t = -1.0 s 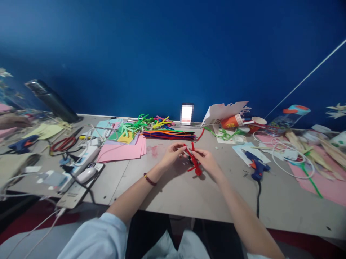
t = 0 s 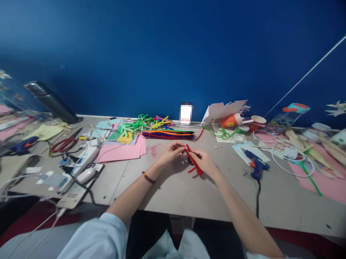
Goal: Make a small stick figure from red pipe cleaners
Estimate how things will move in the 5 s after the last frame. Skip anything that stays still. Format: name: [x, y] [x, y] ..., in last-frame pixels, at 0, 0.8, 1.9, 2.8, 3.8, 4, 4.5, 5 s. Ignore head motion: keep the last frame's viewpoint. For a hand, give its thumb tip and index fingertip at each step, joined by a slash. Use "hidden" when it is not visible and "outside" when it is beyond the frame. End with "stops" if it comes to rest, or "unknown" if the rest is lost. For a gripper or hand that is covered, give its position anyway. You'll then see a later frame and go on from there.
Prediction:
red pipe cleaner stick figure: [195, 163] [194, 162] [194, 160] [182, 166] [193, 171] [189, 171] [179, 164] [177, 164]
left hand: [186, 148]/[184, 147] [185, 147]/[185, 145] [188, 149]/[186, 150] [193, 153]/[190, 154] [193, 154]/[190, 155] stops

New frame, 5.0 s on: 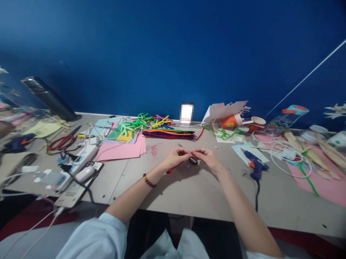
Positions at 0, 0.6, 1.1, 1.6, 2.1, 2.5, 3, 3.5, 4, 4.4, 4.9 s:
red pipe cleaner stick figure: [177, 164] [177, 164] [177, 165] [176, 166] [179, 167] [181, 166] [185, 162] [189, 163] [192, 163] [191, 164] [188, 162]
left hand: [193, 155]/[191, 156] [193, 155]/[189, 157] [192, 154]/[187, 157] [192, 153]/[187, 156] [192, 153]/[189, 155] [191, 150]/[190, 152] [187, 147]/[187, 148] [187, 146]/[186, 147] [186, 146]/[185, 147] [192, 152]/[191, 151] [192, 151]/[189, 152]
right hand: [193, 153]/[192, 153] [192, 154]/[191, 154] [190, 153]/[190, 154] [190, 151]/[189, 153] [191, 151]/[190, 152] [193, 149]/[190, 150] [190, 152]/[189, 147] [192, 151]/[190, 143] [193, 149]/[193, 141] [192, 150]/[191, 144] [191, 150]/[191, 147]

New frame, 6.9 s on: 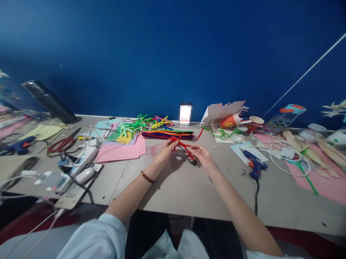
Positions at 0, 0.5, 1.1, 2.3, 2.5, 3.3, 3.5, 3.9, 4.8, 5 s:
red pipe cleaner stick figure: [182, 145] [183, 149] [185, 154] [193, 148] [193, 149] [191, 151] [191, 150] [187, 147] [186, 155] [188, 156]
left hand: [179, 141]/[177, 141] [182, 143]/[181, 146] [186, 148]/[185, 152] [189, 152]/[189, 155] [190, 154]/[190, 157] [191, 157]/[190, 160] [191, 157]/[189, 159] [189, 153]/[187, 154] stops
right hand: [191, 150]/[192, 148] [190, 151]/[186, 152] [185, 156]/[183, 160] [191, 150]/[190, 153] [191, 150]/[190, 152] [190, 151]/[187, 153] [191, 151]/[188, 153] [188, 152]/[187, 151] [191, 150]/[193, 141] [192, 151]/[188, 149]

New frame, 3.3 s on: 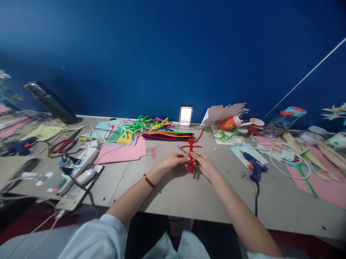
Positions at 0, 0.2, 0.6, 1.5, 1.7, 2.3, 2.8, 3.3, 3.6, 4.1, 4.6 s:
red pipe cleaner stick figure: [191, 153] [191, 152] [187, 149] [187, 157] [188, 158] [190, 157] [189, 157] [189, 157] [184, 151] stops
left hand: [191, 159]/[190, 161] [191, 159]/[190, 161] [189, 155]/[187, 156] [189, 151]/[187, 155] [190, 154]/[188, 154] [192, 157]/[190, 152] [191, 154]/[190, 152] [190, 152]/[189, 156] [182, 146]/[182, 149] [185, 149]/[182, 150] [188, 151]/[180, 154]
right hand: [190, 153]/[187, 155] [191, 152]/[188, 154] [189, 154]/[188, 152] [191, 152]/[193, 142] [192, 153]/[189, 150] [193, 151]/[192, 152] [193, 151]/[192, 150] [192, 152]/[191, 150] [189, 154]/[192, 148] [191, 153]/[189, 153] [192, 153]/[191, 155]

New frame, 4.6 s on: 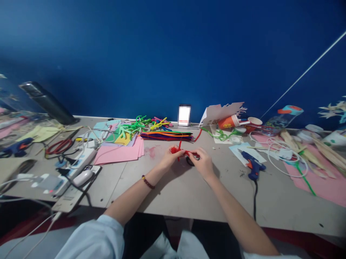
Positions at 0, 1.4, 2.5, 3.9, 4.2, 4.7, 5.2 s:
red pipe cleaner stick figure: [182, 152] [182, 150] [181, 150] [185, 157] [186, 158] [186, 157] [184, 157]
left hand: [186, 150]/[179, 154] [184, 148]/[180, 150] [179, 144]/[176, 141] [187, 152]/[184, 152] [187, 153]/[184, 153] [187, 152]/[186, 152] [186, 150]/[183, 150]

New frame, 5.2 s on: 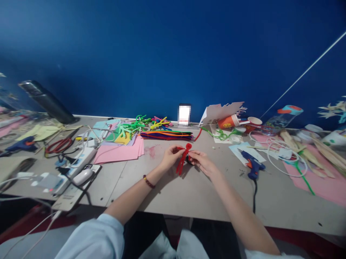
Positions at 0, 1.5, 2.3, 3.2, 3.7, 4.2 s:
red pipe cleaner stick figure: [184, 156] [185, 156] [189, 155] [179, 142] [177, 138] [166, 124]
left hand: [186, 150]/[183, 149] [184, 148]/[185, 154] [181, 147]/[189, 154] [174, 143]/[181, 141] [177, 146]/[180, 140] [180, 149]/[186, 148]
right hand: [188, 153]/[188, 155] [189, 152]/[190, 153] [192, 148]/[192, 151] [183, 156]/[181, 159] [184, 142]/[184, 149] [174, 125]/[174, 130]

